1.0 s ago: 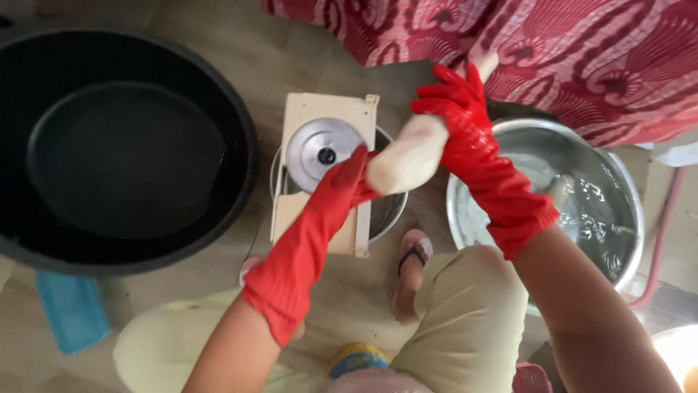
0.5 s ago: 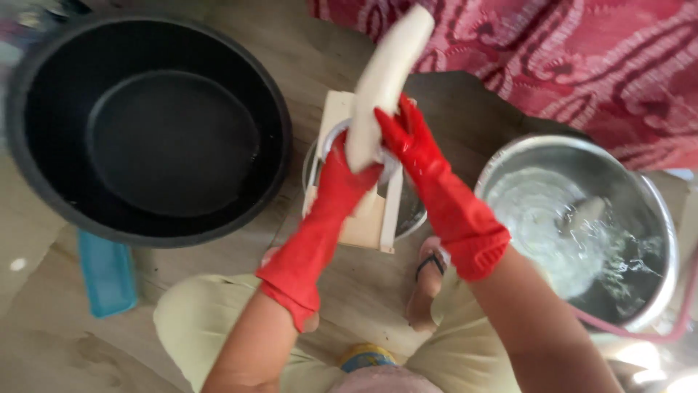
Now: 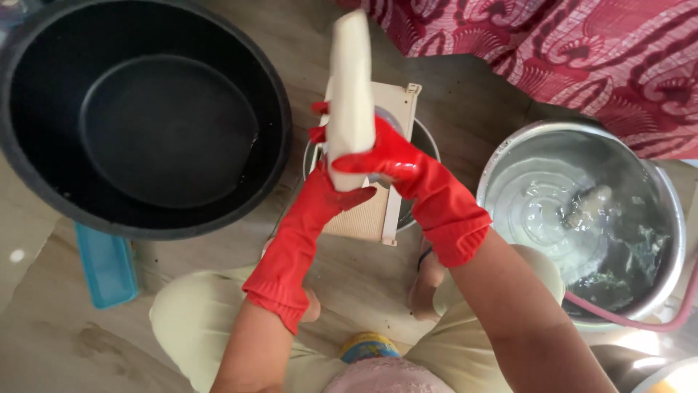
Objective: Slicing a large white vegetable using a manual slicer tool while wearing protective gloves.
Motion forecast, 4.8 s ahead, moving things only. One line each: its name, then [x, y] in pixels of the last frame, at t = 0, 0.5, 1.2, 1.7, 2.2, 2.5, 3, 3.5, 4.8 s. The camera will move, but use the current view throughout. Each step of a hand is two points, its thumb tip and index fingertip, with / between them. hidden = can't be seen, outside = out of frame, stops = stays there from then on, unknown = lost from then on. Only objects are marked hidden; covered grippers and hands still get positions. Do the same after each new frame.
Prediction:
long peeled white vegetable: [351, 104] [344, 139] [303, 116] [302, 111] [286, 122] [287, 97] [286, 101] [286, 86] [289, 80]
left hand: [379, 195]/[346, 151] [377, 194]/[346, 162] [375, 160]/[330, 145] [368, 164]/[339, 148] [365, 169]/[337, 158] [363, 148]/[338, 140] [359, 156]/[330, 143] [355, 135]/[314, 126] [359, 133]/[320, 123]
right hand: [322, 165]/[320, 101] [329, 174]/[324, 124] [385, 162]/[413, 162] [378, 161]/[411, 162] [376, 157]/[410, 160] [376, 159]/[410, 161] [374, 160]/[408, 162] stops

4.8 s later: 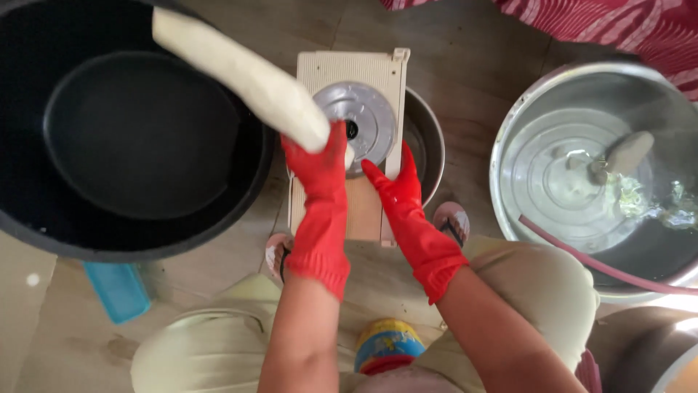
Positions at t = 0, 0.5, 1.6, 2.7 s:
long peeled white vegetable: [249, 79] [254, 100] [253, 88] [256, 92]

